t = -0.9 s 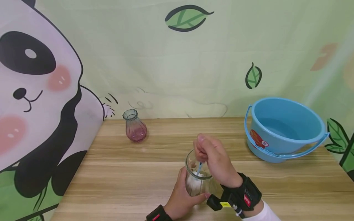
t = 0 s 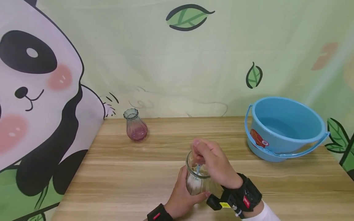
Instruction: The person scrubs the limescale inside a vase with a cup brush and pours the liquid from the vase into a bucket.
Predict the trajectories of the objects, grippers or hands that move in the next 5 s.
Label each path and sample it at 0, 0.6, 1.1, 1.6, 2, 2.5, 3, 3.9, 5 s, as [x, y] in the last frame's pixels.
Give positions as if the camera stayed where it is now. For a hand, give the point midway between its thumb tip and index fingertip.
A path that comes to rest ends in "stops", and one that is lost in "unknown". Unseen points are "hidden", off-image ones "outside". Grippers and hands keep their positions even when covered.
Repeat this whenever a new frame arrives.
cup brush with white sponge head and blue handle: [200, 165] [201, 162] [203, 155] [207, 150] [212, 150] [223, 152] [236, 148] [269, 146] [264, 142]
right hand: [195, 147] [196, 144] [199, 136] [204, 128] [215, 126] [236, 129] [263, 129] [333, 134] [292, 129]

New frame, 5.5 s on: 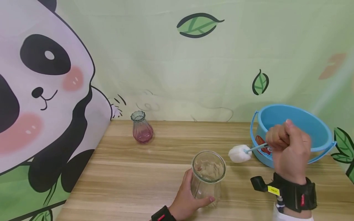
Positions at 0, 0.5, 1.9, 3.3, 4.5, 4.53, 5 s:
cup brush with white sponge head and blue handle: [263, 145] [254, 143] [250, 139] [244, 147] [240, 156] [240, 156] [239, 160]
right hand: [277, 133] [258, 130] [247, 130] [241, 143] [231, 160] [231, 161] [232, 171]

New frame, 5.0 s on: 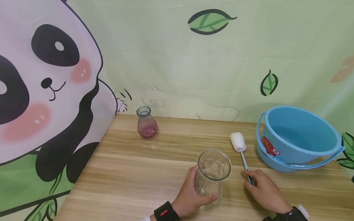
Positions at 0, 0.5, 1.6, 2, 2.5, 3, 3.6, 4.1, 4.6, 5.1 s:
right hand: [235, 171] [238, 173] [206, 171] stops

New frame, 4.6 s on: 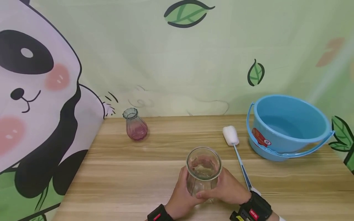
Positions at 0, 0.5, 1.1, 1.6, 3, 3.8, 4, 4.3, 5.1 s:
large clear glass vase: [203, 174] [204, 173] [221, 149] [235, 129] [257, 117] [259, 113] [259, 112] [261, 110] [262, 110]
left hand: [199, 173] [199, 172] [203, 156] [210, 137] [232, 116] [238, 110] [241, 109] [246, 107] [247, 108]
right hand: [194, 171] [195, 168] [212, 142] [228, 122] [248, 112] [251, 110] [252, 110] [255, 110] [256, 110]

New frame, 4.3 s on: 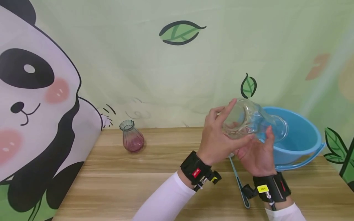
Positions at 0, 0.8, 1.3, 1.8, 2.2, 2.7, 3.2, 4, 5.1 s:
large clear glass vase: [252, 121] [253, 121] [245, 128] [225, 138] [213, 145] [207, 148] [202, 152] [201, 152] [186, 151]
left hand: [237, 118] [237, 119] [219, 127] [204, 142] [198, 150] [198, 155] [198, 154] [198, 155] [186, 152]
right hand: [247, 120] [248, 120] [236, 125] [218, 132] [207, 138] [202, 143] [195, 148] [195, 148] [181, 149]

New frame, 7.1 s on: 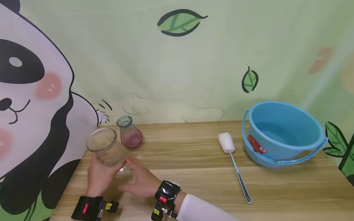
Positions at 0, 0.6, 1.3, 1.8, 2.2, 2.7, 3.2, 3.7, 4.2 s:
large clear glass vase: [109, 152] [103, 152] [100, 153] stops
left hand: [117, 149] [111, 150] [105, 151] [107, 162] [112, 168] [129, 171] [145, 165] [146, 152] [135, 139]
right hand: [125, 166] [119, 164] [118, 163] [126, 165] [137, 164] [149, 163] [159, 157] [164, 151] [155, 141]

